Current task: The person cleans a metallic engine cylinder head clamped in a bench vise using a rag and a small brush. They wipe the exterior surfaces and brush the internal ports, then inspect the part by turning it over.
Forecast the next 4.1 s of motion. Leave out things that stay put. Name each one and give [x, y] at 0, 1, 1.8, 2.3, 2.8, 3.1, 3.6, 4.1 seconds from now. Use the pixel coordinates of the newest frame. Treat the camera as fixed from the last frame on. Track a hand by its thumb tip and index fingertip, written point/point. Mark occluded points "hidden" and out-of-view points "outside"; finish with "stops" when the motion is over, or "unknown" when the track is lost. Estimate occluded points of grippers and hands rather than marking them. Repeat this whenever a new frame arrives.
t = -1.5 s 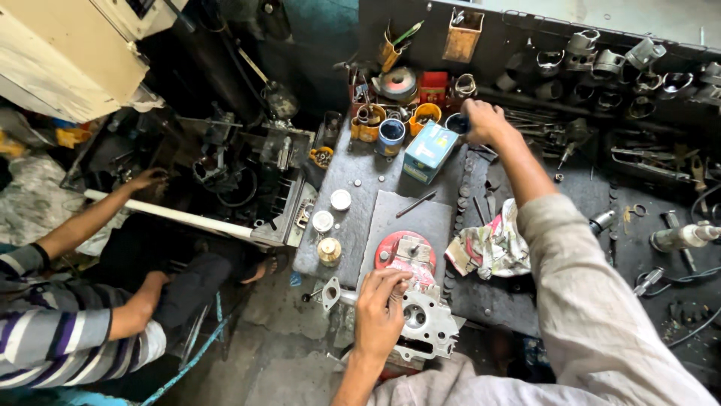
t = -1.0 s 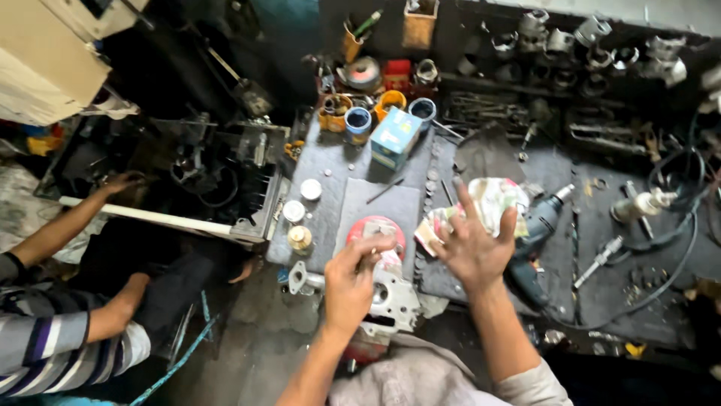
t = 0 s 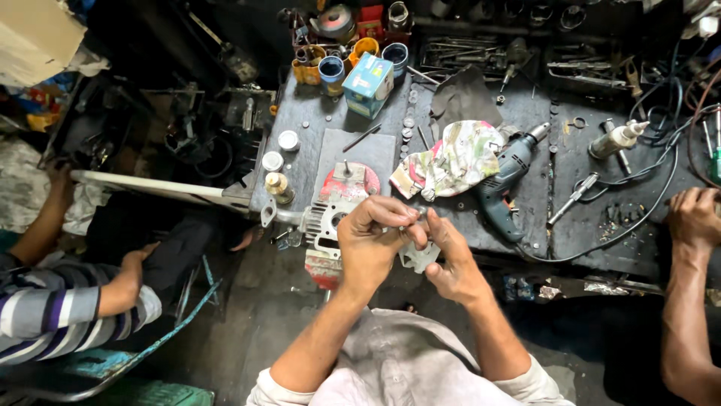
small steel engine valve: [419, 214] [421, 240] [391, 249] [355, 213] [361, 218] [364, 220] [369, 225] [369, 225]
thin black rod: [362, 138] [362, 138] [362, 138] [362, 138] [362, 138] [362, 138] [362, 138] [392, 132]
left hand: [414, 226]/[401, 225] [414, 252]/[387, 249] [384, 272]/[382, 274] [357, 292]/[353, 293] [336, 284]/[326, 283] [336, 282]/[326, 279] [330, 287]/[321, 283] [327, 291]/[319, 289]
right hand: [424, 271]/[432, 211] [410, 279]/[421, 244] [405, 261]/[410, 249] [362, 212]/[358, 196] [363, 230]/[350, 221] [381, 234]/[348, 224] [406, 171]/[387, 168] [402, 133]/[403, 125]

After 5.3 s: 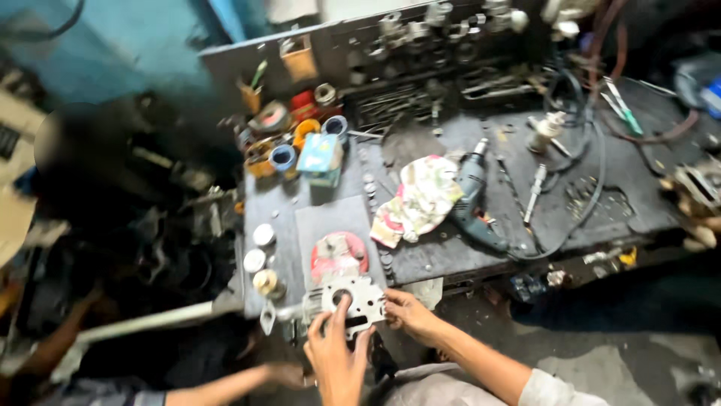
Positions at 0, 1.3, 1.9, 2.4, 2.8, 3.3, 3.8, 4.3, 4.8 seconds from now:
left hand: [371, 333]/[344, 300] [361, 340]/[346, 297] [364, 348]/[351, 296] [366, 347]/[342, 305] [370, 344]/[350, 303] [377, 349]/[361, 307] [387, 346]/[359, 307] [443, 339]/[427, 313] [527, 285]/[510, 265]
right hand: [382, 304]/[372, 300] [380, 302]/[376, 308] [381, 304]/[376, 313] [393, 313]/[385, 311] [392, 308]/[387, 307] [390, 305]/[386, 301] [396, 302]/[391, 296] [432, 253]/[425, 248] [493, 231]/[483, 224]

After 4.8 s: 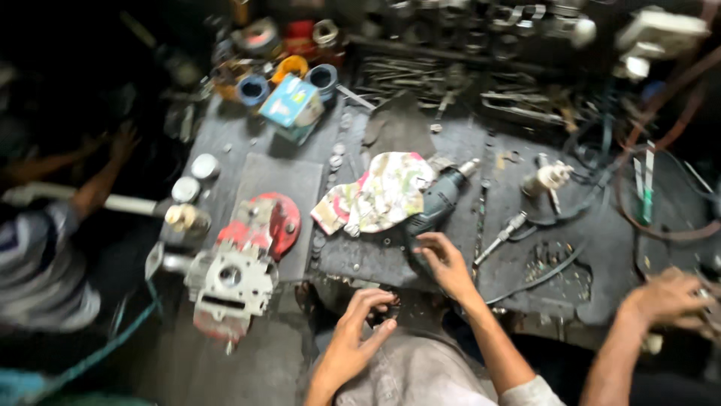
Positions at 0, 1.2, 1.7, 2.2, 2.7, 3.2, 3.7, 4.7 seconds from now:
left hand: [393, 326]/[390, 299] [136, 276]/[117, 257] [153, 228]/[165, 188] [159, 224]/[177, 192] [108, 229]/[99, 201] [193, 303]/[164, 268] [258, 296]/[197, 279] [296, 289]/[287, 278]
right hand: [423, 250]/[418, 239] [309, 238]/[305, 227] [322, 239]/[320, 229] [322, 241]/[317, 235] [307, 260]/[304, 253] [291, 280]/[279, 271] [294, 285]/[283, 278] [312, 278]/[303, 263]

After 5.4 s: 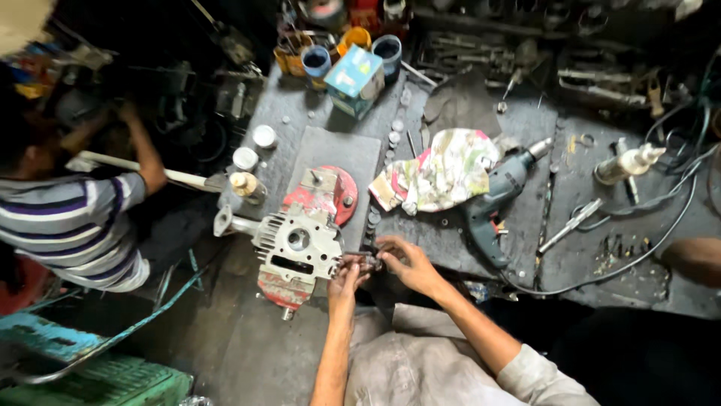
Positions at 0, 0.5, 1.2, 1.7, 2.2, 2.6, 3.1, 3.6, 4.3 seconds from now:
left hand: [355, 265]/[358, 258] [362, 273]/[370, 276] [374, 277]/[382, 295] [365, 274]/[378, 276] [369, 283]/[382, 283] [369, 267]/[363, 259] [356, 252]/[355, 248] [345, 235]/[352, 222] [345, 258]/[353, 239]
right hand: [383, 258]/[378, 245] [410, 272]/[412, 247] [408, 263]/[414, 238] [411, 255]/[428, 228] [415, 261]/[427, 232] [421, 269]/[419, 248] [392, 252]/[386, 247] [345, 240]/[357, 212] [345, 203]/[365, 179]

